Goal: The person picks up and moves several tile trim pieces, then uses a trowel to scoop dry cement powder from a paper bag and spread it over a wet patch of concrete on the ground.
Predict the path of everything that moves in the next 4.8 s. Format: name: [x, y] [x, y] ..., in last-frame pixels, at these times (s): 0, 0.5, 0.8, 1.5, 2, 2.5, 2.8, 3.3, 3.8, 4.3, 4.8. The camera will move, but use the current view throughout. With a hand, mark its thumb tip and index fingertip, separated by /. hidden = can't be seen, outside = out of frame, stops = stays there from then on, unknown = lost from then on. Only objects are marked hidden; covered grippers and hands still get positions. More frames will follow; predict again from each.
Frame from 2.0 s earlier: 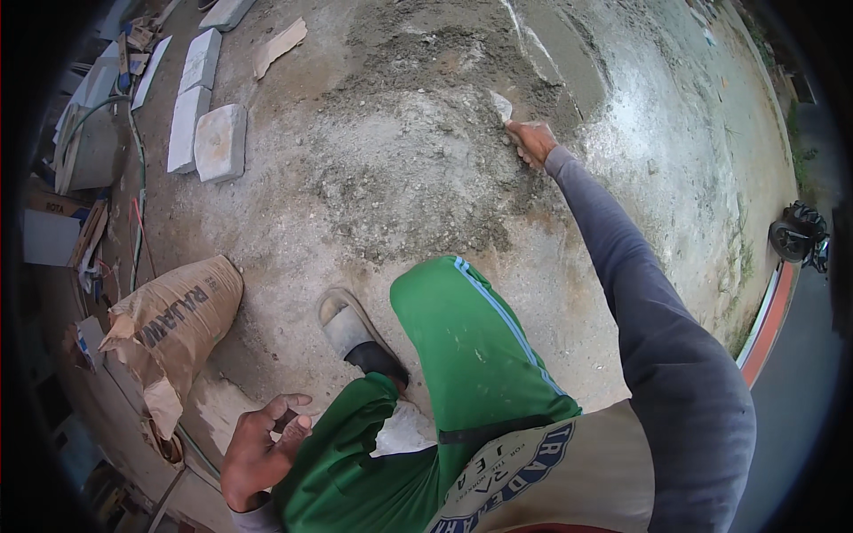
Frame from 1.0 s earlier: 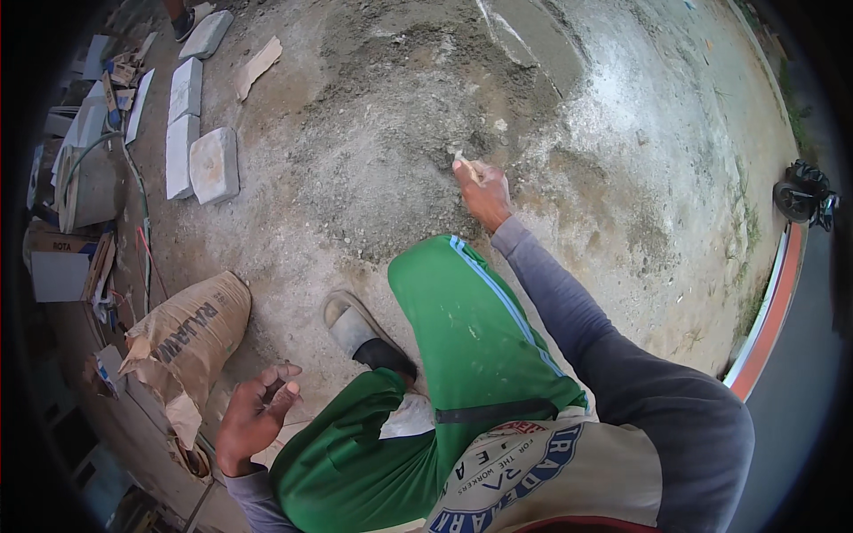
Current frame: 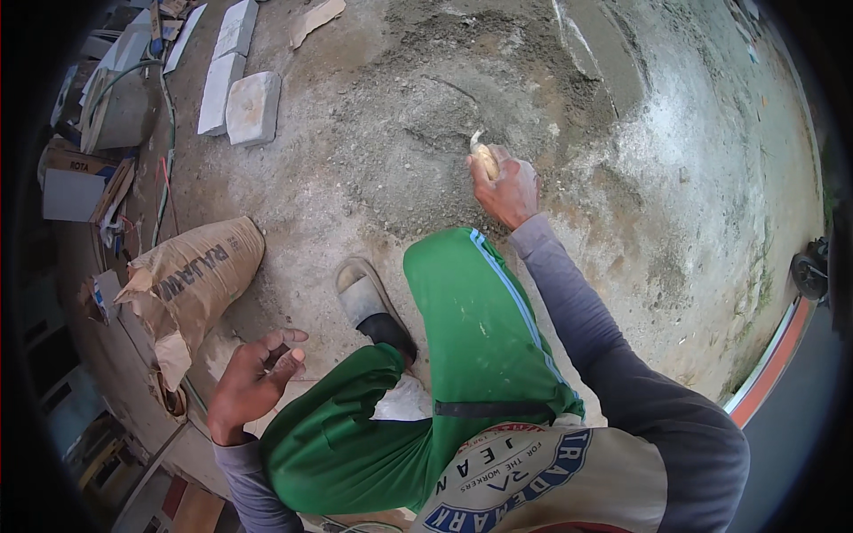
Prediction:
metal trowel with wooden handle: [477, 144] [497, 228] [463, 170] [468, 247] [428, 257] [368, 229] [402, 154] [359, 139] [399, 195] [474, 123] [590, 169]
left hand: [302, 358]/[303, 342] [300, 380]/[301, 367] [300, 381]/[299, 368] [303, 392]/[302, 379] [305, 397]/[307, 384] [306, 393]/[307, 377] [305, 393]/[306, 378] [314, 400]/[313, 383] [314, 385]/[313, 367] [313, 379]/[313, 365] [308, 370]/[308, 355]
right hand: [482, 159]/[494, 158] [497, 232]/[504, 249] [461, 160]/[464, 176] [488, 250]/[506, 250] [450, 250]/[472, 251] [382, 239]/[406, 233] [401, 161]/[404, 179] [350, 142]/[356, 153] [415, 210]/[425, 205] [493, 171]/[497, 178] [594, 201]/[603, 211]

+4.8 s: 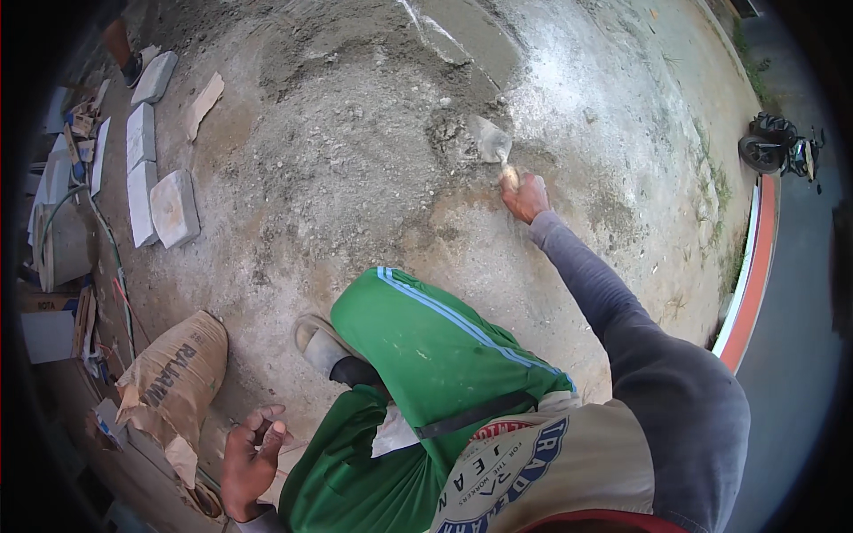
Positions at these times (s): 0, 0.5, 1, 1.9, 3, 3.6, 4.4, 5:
metal trowel with wooden handle: [496, 149] [425, 159] [423, 177] [374, 84] [379, 159] [372, 163] [400, 100] [392, 92]
left hand: [284, 425]/[283, 413] [287, 422]/[284, 410] [289, 430]/[287, 417] [295, 441]/[292, 427] [288, 431]/[289, 421] [286, 439]/[286, 427] [275, 389]/[278, 381] [267, 392]/[273, 378]
right hand: [509, 177]/[524, 183] [431, 177]/[447, 169] [420, 186]/[434, 183] [410, 114]/[422, 108] [400, 163]/[396, 174] [400, 154]/[399, 167] [397, 109]/[406, 98] [393, 96]/[406, 90]

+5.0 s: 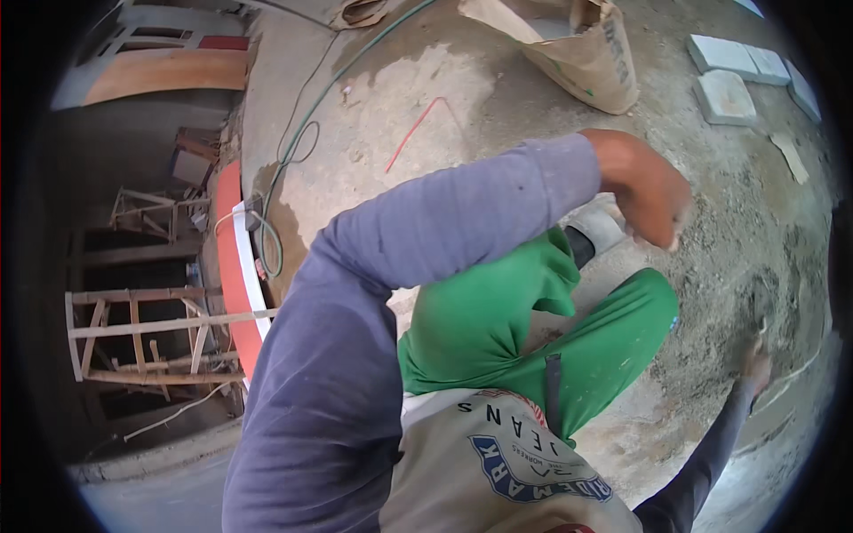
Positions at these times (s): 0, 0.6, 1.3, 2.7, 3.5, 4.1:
metal trowel with wooden handle: [760, 336] [744, 316] [736, 342] [733, 358] [715, 318] [717, 392]
left hand: [666, 246]/[655, 237] [610, 243]/[608, 231] [605, 240]/[594, 229] [619, 248]/[613, 236] [622, 243]/[615, 231] [615, 235]/[609, 227]
right hand: [759, 338]/[757, 346] [739, 345]/[738, 358] [738, 356]/[740, 367] [720, 381]/[720, 390] [707, 338]/[704, 351] [693, 417]/[697, 423]

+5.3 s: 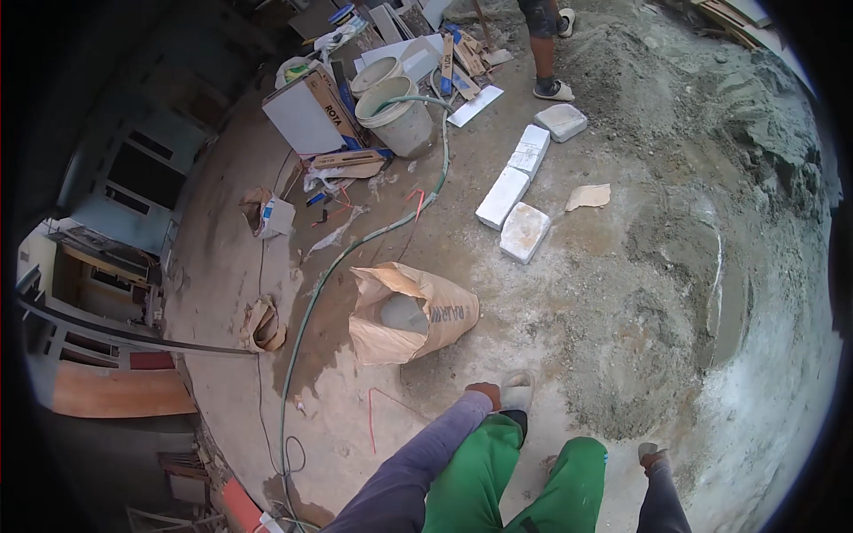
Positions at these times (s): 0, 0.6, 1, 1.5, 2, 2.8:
metal trowel with wooden handle: [646, 449] [597, 501] outside hidden hidden [199, 413]
left hand: [502, 408]/[496, 403] outside outside outside outside outside
right hand: [645, 458]/[652, 455] [595, 532]/[613, 519] outside outside/[476, 532] [314, 474]/[327, 470] [199, 414]/[201, 410]

